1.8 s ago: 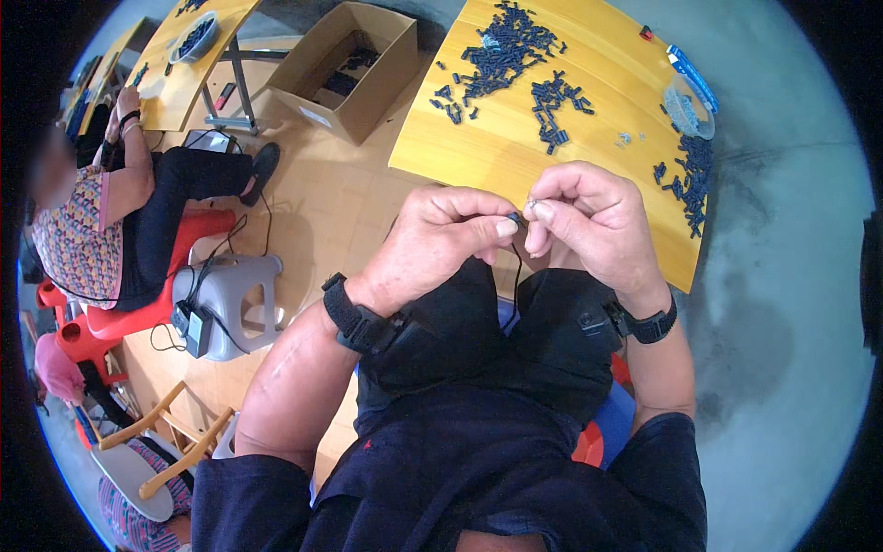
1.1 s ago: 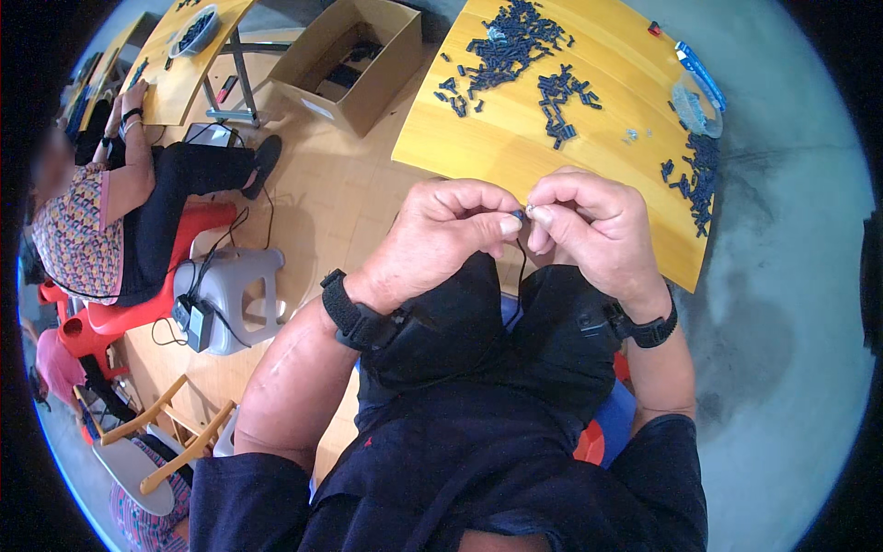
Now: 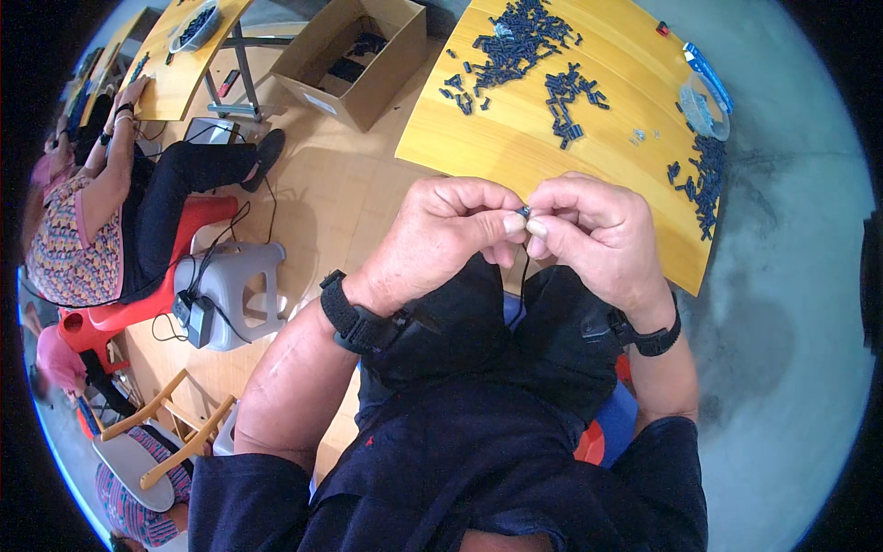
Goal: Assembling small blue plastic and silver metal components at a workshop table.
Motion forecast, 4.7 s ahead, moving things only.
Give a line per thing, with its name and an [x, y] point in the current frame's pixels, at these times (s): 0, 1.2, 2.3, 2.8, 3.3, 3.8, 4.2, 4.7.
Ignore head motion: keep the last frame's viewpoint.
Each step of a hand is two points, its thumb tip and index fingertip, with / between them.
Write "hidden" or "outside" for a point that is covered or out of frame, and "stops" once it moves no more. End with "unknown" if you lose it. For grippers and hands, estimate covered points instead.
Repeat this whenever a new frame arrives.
small dark blue plastic plunger: hidden hidden hidden hidden [530, 114] [542, 185] [533, 203] [528, 207]
right hand: [540, 223]/[531, 215] [521, 113]/[514, 115] [484, 92]/[479, 91] [491, 89]/[487, 85] [538, 117]/[529, 114] [560, 188]/[548, 176] [550, 204]/[537, 199] [543, 209]/[531, 206]

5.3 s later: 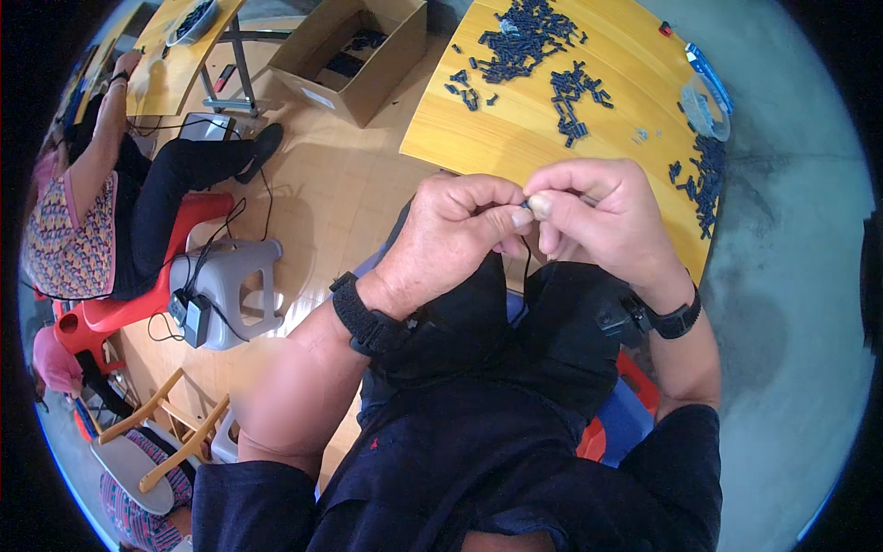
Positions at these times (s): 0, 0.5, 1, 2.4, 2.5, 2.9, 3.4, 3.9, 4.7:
dark blue plastic housing: [526, 206] [529, 206] [527, 208] [534, 222] [533, 223] [531, 227] [529, 231] [528, 235] hidden
small dark blue plastic plunger: [528, 203] [535, 204] [531, 207] [538, 221] [537, 222] hidden hidden hidden hidden
left hand: [525, 211]/[532, 213] [528, 213]/[537, 217] [524, 214]/[530, 220] [534, 237]/[546, 230] [533, 236]/[547, 227] [526, 236]/[549, 221] [530, 249]/[544, 242] [525, 243]/[532, 252] [484, 222]/[492, 201]
right hand: [543, 196]/[529, 208] [546, 188]/[536, 201] [543, 194]/[536, 204] [540, 190]/[546, 258] [536, 195]/[545, 265] [522, 202]/[543, 266] [540, 201]/[534, 275] [545, 201]/[516, 262] [588, 189]/[590, 197]

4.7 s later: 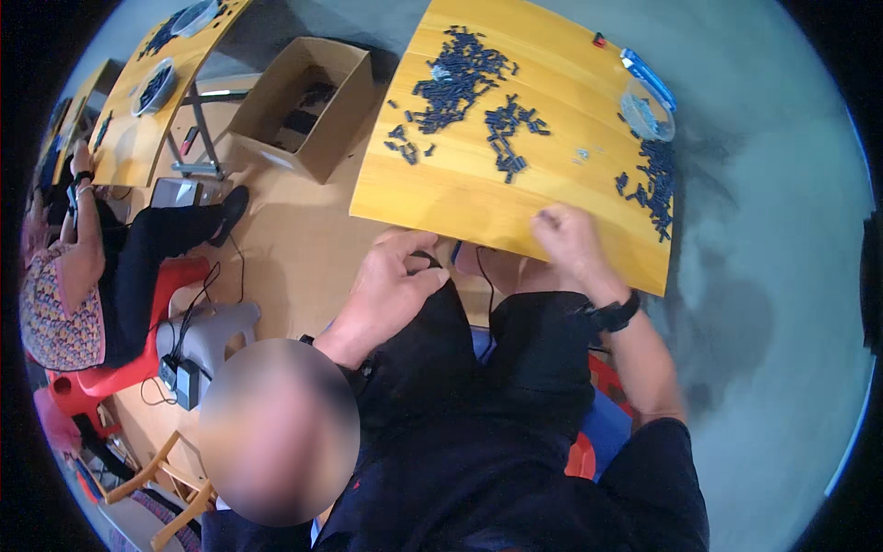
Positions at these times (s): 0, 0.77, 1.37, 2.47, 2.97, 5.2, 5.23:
dark blue plastic housing: hidden hidden [519, 163] [520, 178] [489, 215] [458, 284] [458, 283]
left hand: [434, 271]/[440, 249] [438, 276]/[435, 260] [434, 275]/[434, 256] [435, 260]/[434, 246] [443, 248]/[448, 231] [455, 288]/[458, 288] [455, 288]/[458, 288]
right hand: [535, 220]/[539, 226] [520, 159]/[521, 158] [532, 165]/[529, 161] [518, 190]/[520, 176] [490, 227]/[491, 213] [582, 165]/[580, 160] [582, 165]/[580, 160]

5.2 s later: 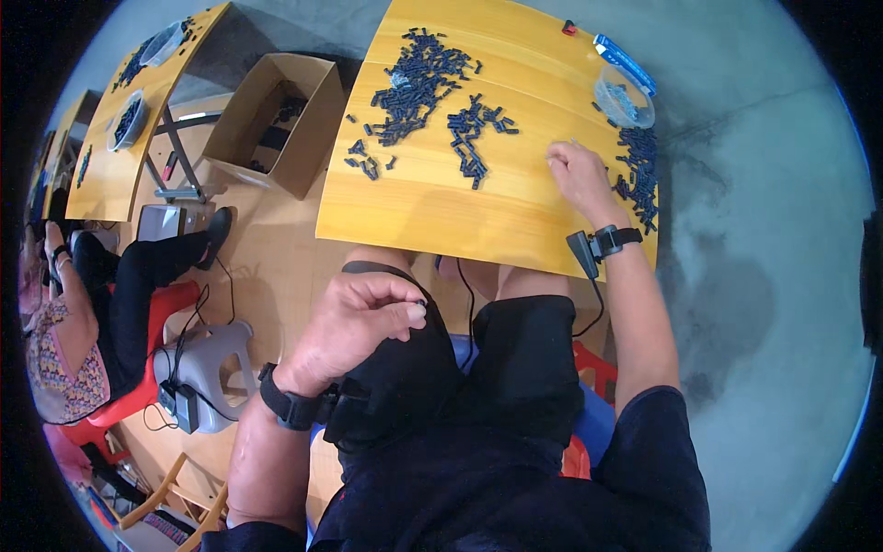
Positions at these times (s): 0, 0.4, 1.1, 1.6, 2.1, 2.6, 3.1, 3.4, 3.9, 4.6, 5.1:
dark blue plastic housing: [422, 302] [424, 299] [418, 291] [416, 287] [420, 267] [422, 278] [422, 278] [421, 278] [421, 279] [427, 285] [430, 289]
small silver metal spring: hidden hidden [537, 166] [543, 153] [486, 215] [432, 275] [424, 278] [422, 276] [424, 277] hidden hidden
left hand: [419, 309]/[423, 308] [419, 308]/[423, 306] [414, 295]/[419, 293] [413, 292]/[420, 285] [415, 275]/[425, 265] [421, 289]/[430, 278] [422, 289]/[430, 283] [419, 287]/[428, 281] [421, 286]/[431, 281] [430, 297]/[437, 294] [429, 298]/[434, 298]
right hand: [555, 161]/[553, 155] [557, 151]/[555, 150] [543, 165]/[541, 164] [551, 156]/[542, 150] [500, 215]/[487, 208] [444, 274]/[428, 268] [435, 278]/[425, 273] [432, 279]/[422, 271] [434, 283]/[430, 280] [441, 302]/[432, 295] [416, 146]/[408, 142]

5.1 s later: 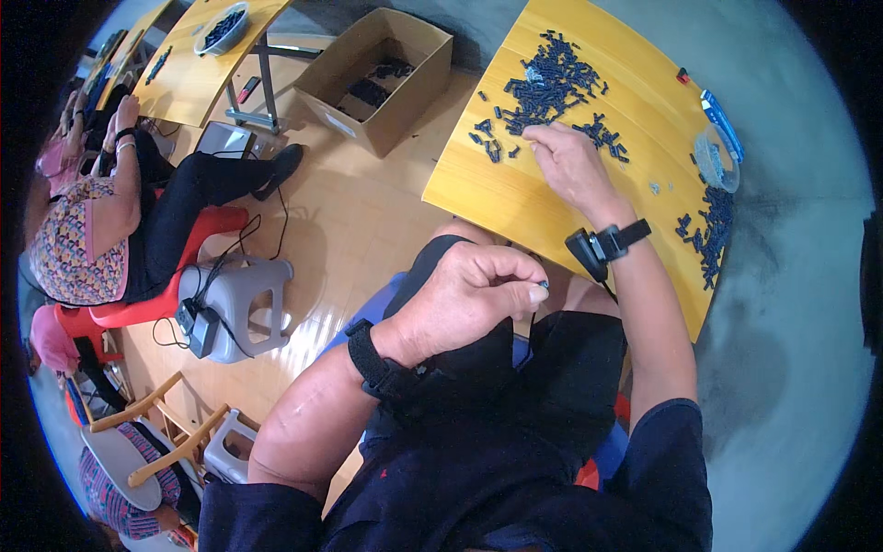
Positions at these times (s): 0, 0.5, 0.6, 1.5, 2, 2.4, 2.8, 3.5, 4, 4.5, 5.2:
dark blue plastic housing: [542, 284] [536, 285] [537, 283] [546, 268] [547, 274] [547, 275] [547, 276] [547, 279] [548, 285] [552, 285] [560, 288]
small dark blue plastic plunger: hidden hidden hidden [576, 262] [565, 273] [560, 272] [559, 270] [554, 282] [558, 282] [562, 281] [567, 284]
left hand: [539, 292]/[543, 294] [531, 293]/[535, 294] [532, 293]/[536, 291] [539, 278]/[548, 272] stops
right hand: [540, 143]/[531, 137] [528, 137]/[525, 136] [530, 139]/[530, 140] [589, 261]/[580, 251] [580, 273]/[567, 263] [575, 272]/[561, 264] [571, 275]/[561, 267] [569, 283]/[559, 277] [566, 292]/[556, 282] [569, 289]/[561, 273] [586, 253]/[547, 321]

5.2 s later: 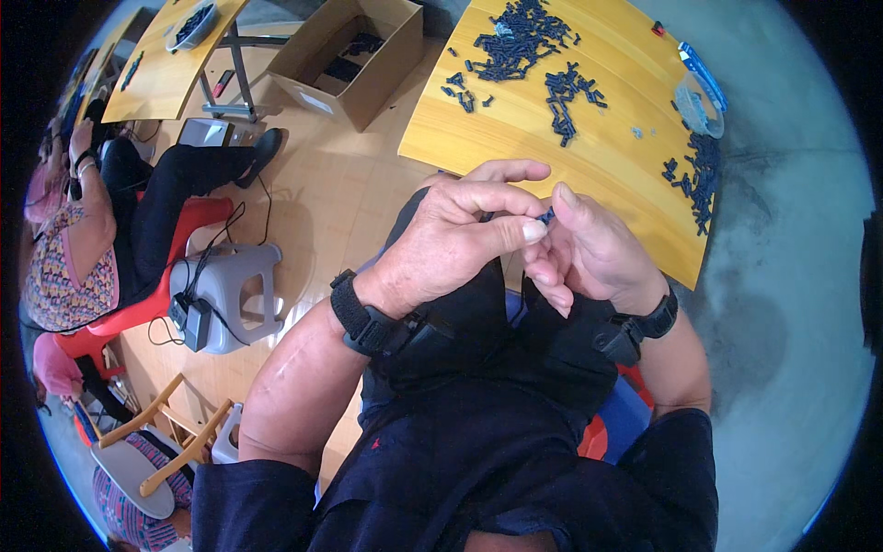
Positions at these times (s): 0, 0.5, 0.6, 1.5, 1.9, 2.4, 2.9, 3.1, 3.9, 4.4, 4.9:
dark blue plastic housing: [544, 218] [535, 228] [536, 227] [531, 220] [528, 219] [523, 217] [511, 200] [507, 195] [574, 252] [585, 275] [584, 287]
left hand: [535, 229]/[546, 219] [534, 243]/[548, 228] [534, 240]/[547, 228] [527, 236]/[540, 230] [526, 239]/[542, 237] [520, 220]/[535, 214] [505, 213]/[509, 194] [502, 203]/[507, 187] [568, 256]/[580, 252] [577, 282]/[586, 288] [574, 295]/[582, 301]
right hand: [566, 179]/[534, 256] [542, 186]/[540, 272] [542, 184]/[540, 273] [548, 188]/[530, 272] [535, 206]/[527, 279] [540, 184]/[510, 254] [529, 180]/[488, 192] [530, 174]/[485, 185] [593, 223]/[578, 304] [602, 242]/[587, 326] [606, 256]/[582, 339]

